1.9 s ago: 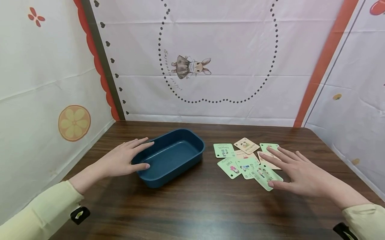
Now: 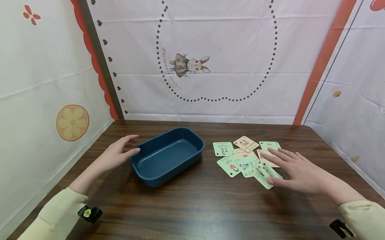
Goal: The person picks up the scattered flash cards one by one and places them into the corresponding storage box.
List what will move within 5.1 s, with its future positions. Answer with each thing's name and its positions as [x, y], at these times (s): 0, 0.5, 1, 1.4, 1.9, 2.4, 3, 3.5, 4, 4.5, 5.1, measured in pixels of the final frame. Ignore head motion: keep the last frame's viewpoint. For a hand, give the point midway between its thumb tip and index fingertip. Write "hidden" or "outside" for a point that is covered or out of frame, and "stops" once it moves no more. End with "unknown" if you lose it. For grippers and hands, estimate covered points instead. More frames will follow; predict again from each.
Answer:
left hand: [135, 142] [133, 142] [133, 143] [132, 146] [131, 148] [131, 151] [131, 154] [132, 157] [133, 162] [135, 166] [136, 168]
right hand: [262, 168] [260, 166] [259, 164] [257, 161] [252, 156] [248, 151] [245, 147] stops

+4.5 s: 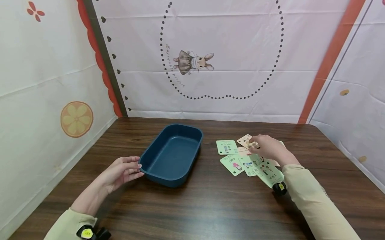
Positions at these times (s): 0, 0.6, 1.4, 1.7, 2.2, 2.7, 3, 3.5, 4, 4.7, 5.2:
pale orange flash card: [249, 143] [249, 143] [249, 143] [249, 143] [249, 143] [249, 143] [249, 143] [249, 143] [249, 143] [250, 139] [254, 134]
right hand: [247, 147] [247, 147] [248, 147] [247, 148] [246, 150] [249, 151] [250, 152] [250, 152] [250, 152] [258, 143] [261, 137]

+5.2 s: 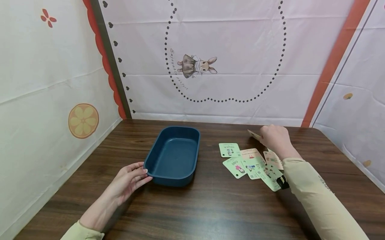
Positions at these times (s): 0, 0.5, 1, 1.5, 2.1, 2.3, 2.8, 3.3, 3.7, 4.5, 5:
pale orange flash card: [256, 137] [258, 136] [257, 131] [252, 129] [252, 124] [250, 122] [245, 119] [239, 115] [230, 113] [208, 115] [192, 120]
right hand: [263, 139] [268, 135] [266, 129] [261, 126] [262, 121] [262, 120] [258, 115] [252, 113] [242, 112] [221, 114] [204, 117]

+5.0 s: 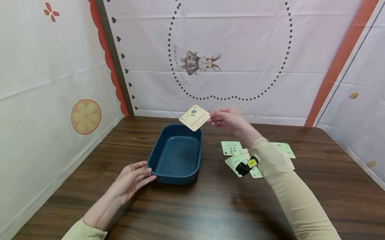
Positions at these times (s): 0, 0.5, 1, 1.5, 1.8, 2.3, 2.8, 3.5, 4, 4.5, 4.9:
pale orange flash card: [195, 118] [186, 125] [178, 128] [174, 151] [172, 167] stops
right hand: [208, 115] [198, 121] [189, 123] [185, 125] [187, 124] [194, 124] [197, 126] [200, 128] [203, 130] [206, 132] [211, 134]

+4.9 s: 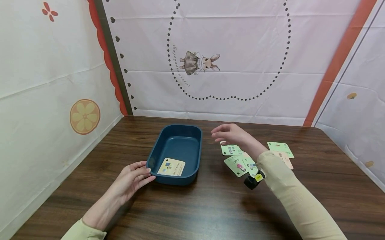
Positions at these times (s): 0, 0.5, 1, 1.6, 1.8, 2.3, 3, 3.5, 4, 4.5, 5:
right hand: [211, 134] [221, 138] [231, 142] [240, 145] [244, 146] [251, 150] [260, 154] [266, 160] [273, 165] [272, 169] [272, 170]

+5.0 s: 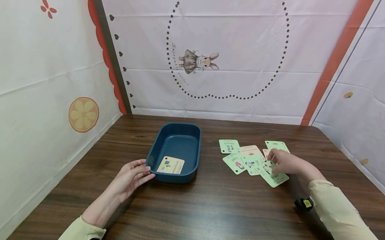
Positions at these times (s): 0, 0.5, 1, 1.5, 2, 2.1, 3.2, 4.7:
green "visit" flash card: [274, 174] [274, 176] [276, 178] [273, 175] [268, 173] [268, 173] [256, 156] [252, 139]
right hand: [270, 168] [273, 168] [279, 170] [282, 169] [280, 168] [280, 167] [270, 156] [265, 144]

